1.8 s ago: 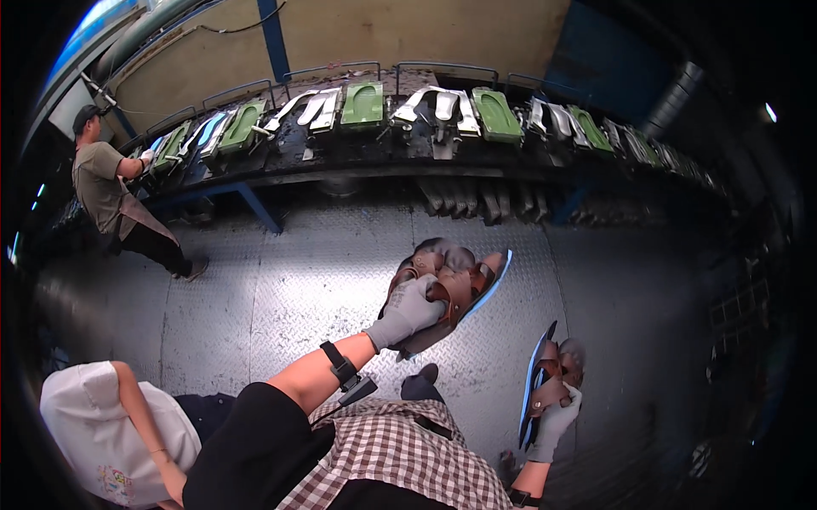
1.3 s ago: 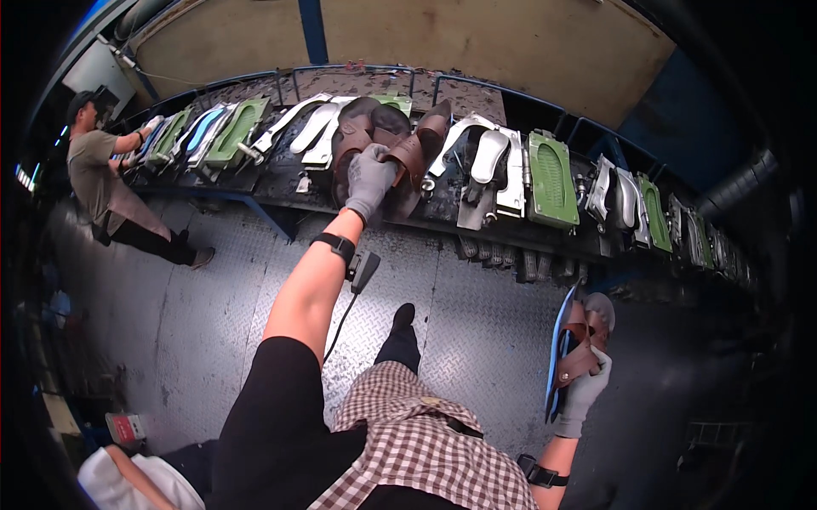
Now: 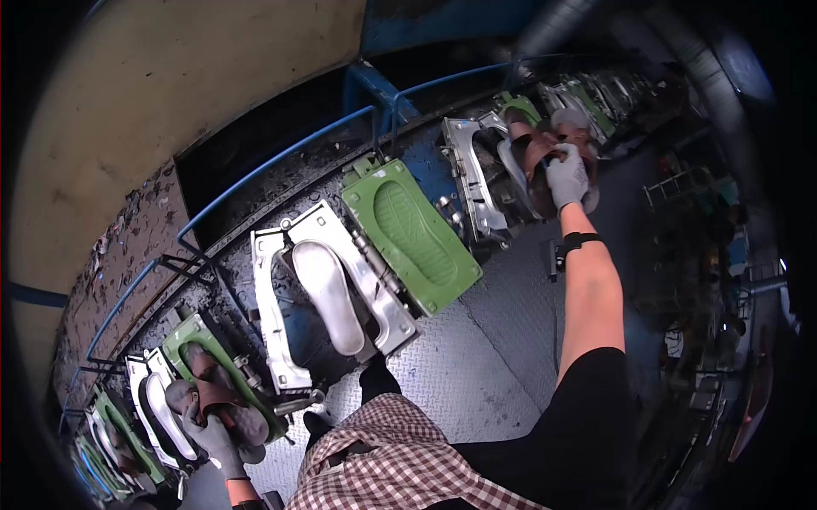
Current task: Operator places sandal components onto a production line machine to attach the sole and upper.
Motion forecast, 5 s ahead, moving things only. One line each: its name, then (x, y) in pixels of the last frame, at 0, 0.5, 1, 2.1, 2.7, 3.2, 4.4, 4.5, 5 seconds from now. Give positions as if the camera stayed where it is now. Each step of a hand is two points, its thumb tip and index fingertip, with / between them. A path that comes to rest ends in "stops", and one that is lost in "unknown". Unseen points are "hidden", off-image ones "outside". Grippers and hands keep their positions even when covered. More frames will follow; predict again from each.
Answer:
brown sandal upper with blue insole: (121, 449) (121, 449) (121, 449) (123, 455) (118, 441) (96, 428) (122, 443) (121, 445) (110, 446)
brown sandal upper with blue insole: (192, 405) (219, 428) (219, 404) (199, 405) (199, 405) (199, 405) (199, 405) (199, 405) (231, 373)
brown sandal upper with blue insole: (227, 402) (240, 405) (227, 382) hidden (370, 282) stops
bunch of brown sandal uppers: (571, 147) (537, 118) (566, 150) stops
left hand: (214, 415)/(198, 400) (233, 418)/(186, 409) (226, 418)/(194, 394) (134, 464)/(121, 457) (126, 460)/(116, 451) (122, 454)/(127, 445) (108, 436)/(108, 422) (111, 444)/(109, 432) (160, 432)/(149, 410)
right hand: (557, 160)/(562, 150) (579, 155)/(585, 153) (262, 378)/(244, 339) (157, 457)/(148, 434) (129, 449)/(128, 439) (114, 448)/(110, 441) (126, 447)/(118, 430) (130, 445)/(125, 428) (258, 392)/(273, 381)

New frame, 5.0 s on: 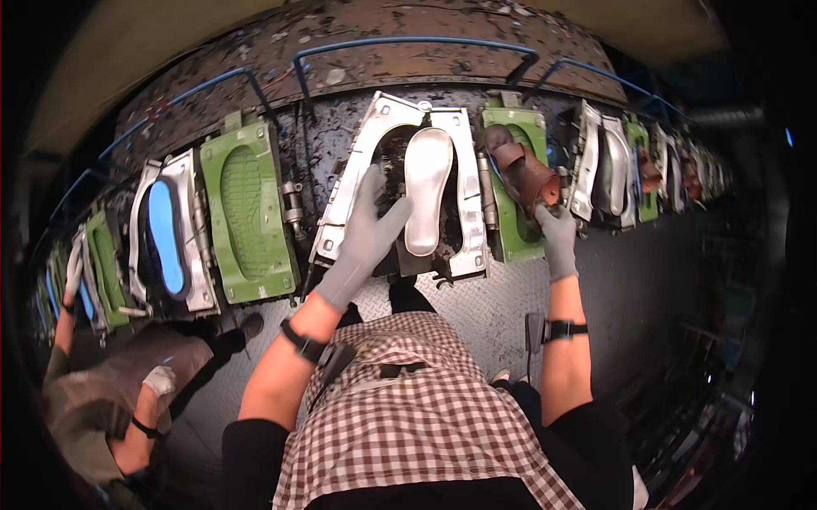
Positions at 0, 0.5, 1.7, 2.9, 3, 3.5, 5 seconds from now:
brown sandal upper with blue insole: (523, 175) (443, 139) (424, 204) (435, 177) stops
brown sandal upper with blue insole: (647, 171) (647, 171) (647, 171) (649, 159) (648, 147) (606, 172) (610, 158)
left hand: (392, 202)/(361, 172) (418, 213)/(407, 196) (415, 176)/(392, 155) (582, 150)/(568, 152) (595, 165)/(582, 165) (572, 198)/(567, 195) (667, 178)/(664, 161)
right hand: (533, 203)/(542, 201) (431, 192)/(424, 180) (434, 201)/(442, 188) (642, 165)/(637, 162) (638, 154)/(637, 146) (595, 208)/(590, 200) (666, 179)/(671, 184)

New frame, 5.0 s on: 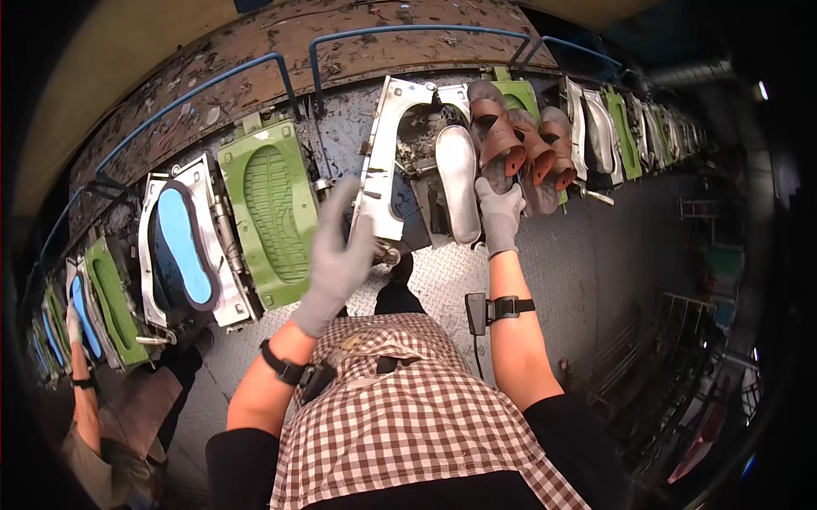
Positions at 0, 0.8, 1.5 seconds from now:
brown sandal upper with blue insole: (495, 143) (506, 133) (508, 165)
left hand: (364, 218)/(346, 179) (468, 249)/(452, 236) (444, 166)/(424, 152)
right hand: (489, 185)/(520, 188) (458, 211)/(445, 203) (464, 186)/(462, 175)

